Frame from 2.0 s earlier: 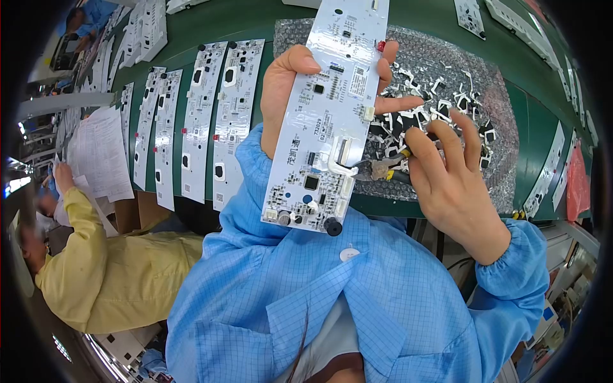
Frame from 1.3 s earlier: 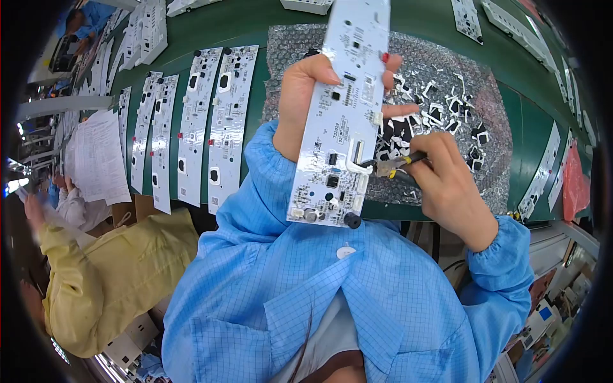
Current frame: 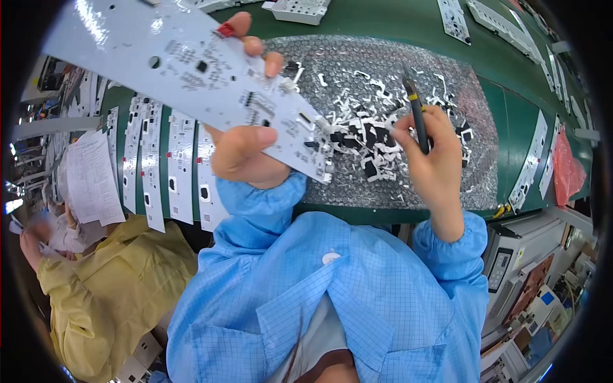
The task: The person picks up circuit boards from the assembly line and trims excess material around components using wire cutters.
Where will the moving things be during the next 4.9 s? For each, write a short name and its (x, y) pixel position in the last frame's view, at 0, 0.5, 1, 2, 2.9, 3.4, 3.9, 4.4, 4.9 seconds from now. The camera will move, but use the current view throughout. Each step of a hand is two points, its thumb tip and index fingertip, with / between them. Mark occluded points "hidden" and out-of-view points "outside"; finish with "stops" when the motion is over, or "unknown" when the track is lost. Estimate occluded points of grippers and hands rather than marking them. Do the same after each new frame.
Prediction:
long white circuit board: (206, 77) (206, 86) (211, 86) (223, 87) (250, 91) (271, 94) (282, 91) stops
wire cutters with dark green and yellow handles: (417, 110) (391, 116) (410, 112) (395, 141) (361, 139) (350, 150) (364, 143) (357, 141) (357, 137)
left hand: (262, 129)/(209, 24) (230, 145)/(211, 28) (231, 141)/(214, 31) (226, 123)/(220, 32) (265, 133)/(265, 38) (292, 144)/(271, 40) (300, 141)/(285, 37) unknown
right hand: (396, 135)/(403, 130) (387, 133)/(390, 130) (393, 129)/(397, 119) (404, 153)/(394, 132) (337, 176)/(343, 149) (348, 175)/(346, 161) (350, 174)/(349, 156) (345, 169)/(344, 156) (344, 163)/(342, 153)

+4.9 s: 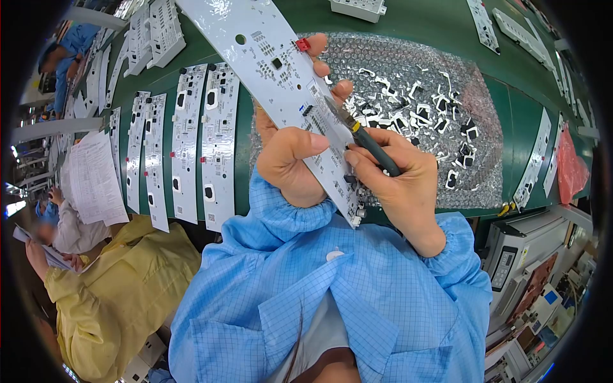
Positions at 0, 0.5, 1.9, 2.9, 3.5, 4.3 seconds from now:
long white circuit board: (287, 88) (283, 91) (225, 94) (225, 128) (269, 79) (277, 74)
wire cutters with dark green and yellow handles: (364, 136) (366, 136) (346, 107) (396, 101) (383, 121) (385, 120)
left hand: (314, 136)/(285, 41) (313, 139)/(280, 43) (327, 150)/(242, 43) (329, 170)/(229, 53) (282, 116)/(273, 26) (276, 114)/(283, 25)
right hand: (351, 163)/(349, 152) (352, 162)/(349, 152) (346, 128)/(349, 118) (350, 137)/(349, 121) (354, 160)/(356, 151) (358, 154)/(361, 143)

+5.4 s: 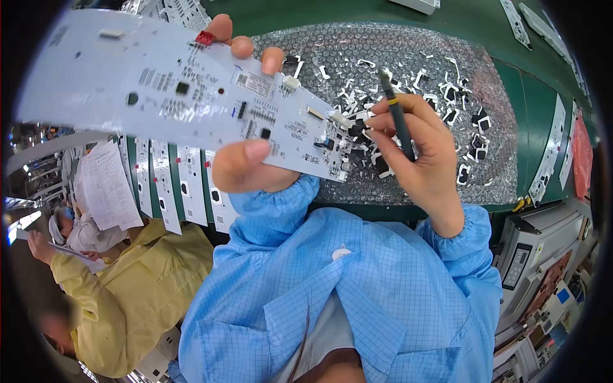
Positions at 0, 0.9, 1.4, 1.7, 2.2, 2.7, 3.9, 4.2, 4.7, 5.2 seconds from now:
long white circuit board: (196, 98) (315, 12) (277, 43) (261, 48) (215, 62) (294, 64) (350, 37) (467, 40) (499, 2) outside
wire cutters with dark green and yellow handles: (396, 113) (457, 122) (406, 138) (390, 132) (428, 114) (401, 141) (439, 98) (529, 86) (523, 20) (532, 23)
left hand: (255, 152)/(194, 35) (379, 84)/outside (304, 93)/outside (304, 111)/outside (269, 115)/outside (258, 90)/outside (330, 76)/(385, 3) (371, 23)/(381, 12) (203, 29)/(222, 5) (162, 76)/(153, 67)
right hand: (373, 139)/(373, 125) (435, 139)/(434, 128) (400, 155)/(404, 143) (391, 149)/(399, 139) (415, 134)/(415, 124) (428, 150)/(418, 138) (405, 133)/(417, 124) (499, 105)/(517, 111) (512, 21)/(513, 21) (527, 20)/(524, 15)

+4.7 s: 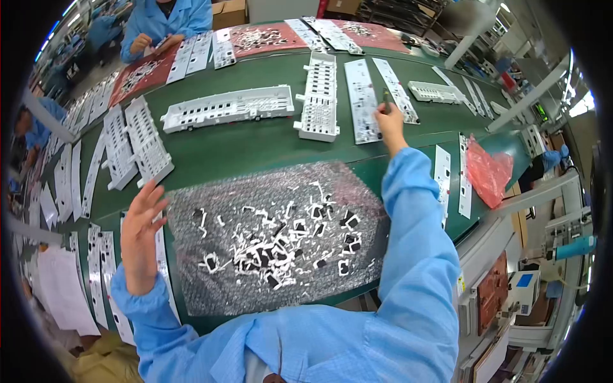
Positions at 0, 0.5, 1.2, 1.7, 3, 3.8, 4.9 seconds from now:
wire cutters with dark green and yellow handles: (387, 103) (397, 100) (398, 172) (371, 210) (246, 303) (237, 312) (241, 320)
long white circuit board: (135, 272) (135, 272) (135, 272) (137, 277) (147, 319) (157, 313) (171, 324)
left hand: (144, 210)/(151, 181) (112, 212)/(104, 200) (94, 207)/(89, 209) (142, 286)/(130, 278) (162, 333)/(135, 281) (182, 321)/(152, 282) (195, 329)/(160, 294)
right hand: (376, 111)/(377, 110) (391, 101)/(390, 96) (418, 186)/(412, 167) (397, 231)/(396, 229) (276, 324)/(250, 303) (257, 330)/(255, 315) (261, 336)/(256, 324)

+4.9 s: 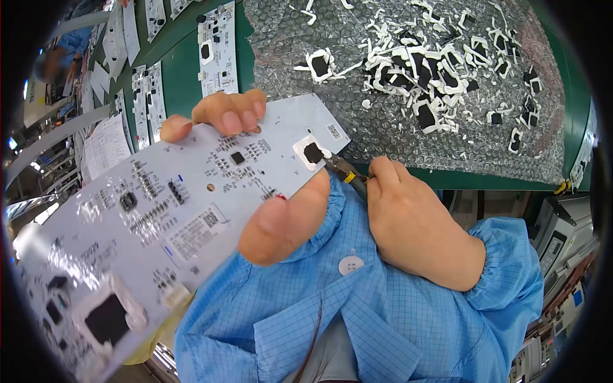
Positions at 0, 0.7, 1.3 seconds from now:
wire cutters with dark green and yellow handles: (352, 176) (349, 170) (350, 152)
long white circuit board: (192, 211) (191, 234) (192, 213)
left hand: (260, 216)/(176, 124) (261, 260)/(150, 175) (249, 266)/(164, 147)
right hand: (380, 214)/(378, 189) (365, 209)/(372, 193) (378, 194)/(375, 173)

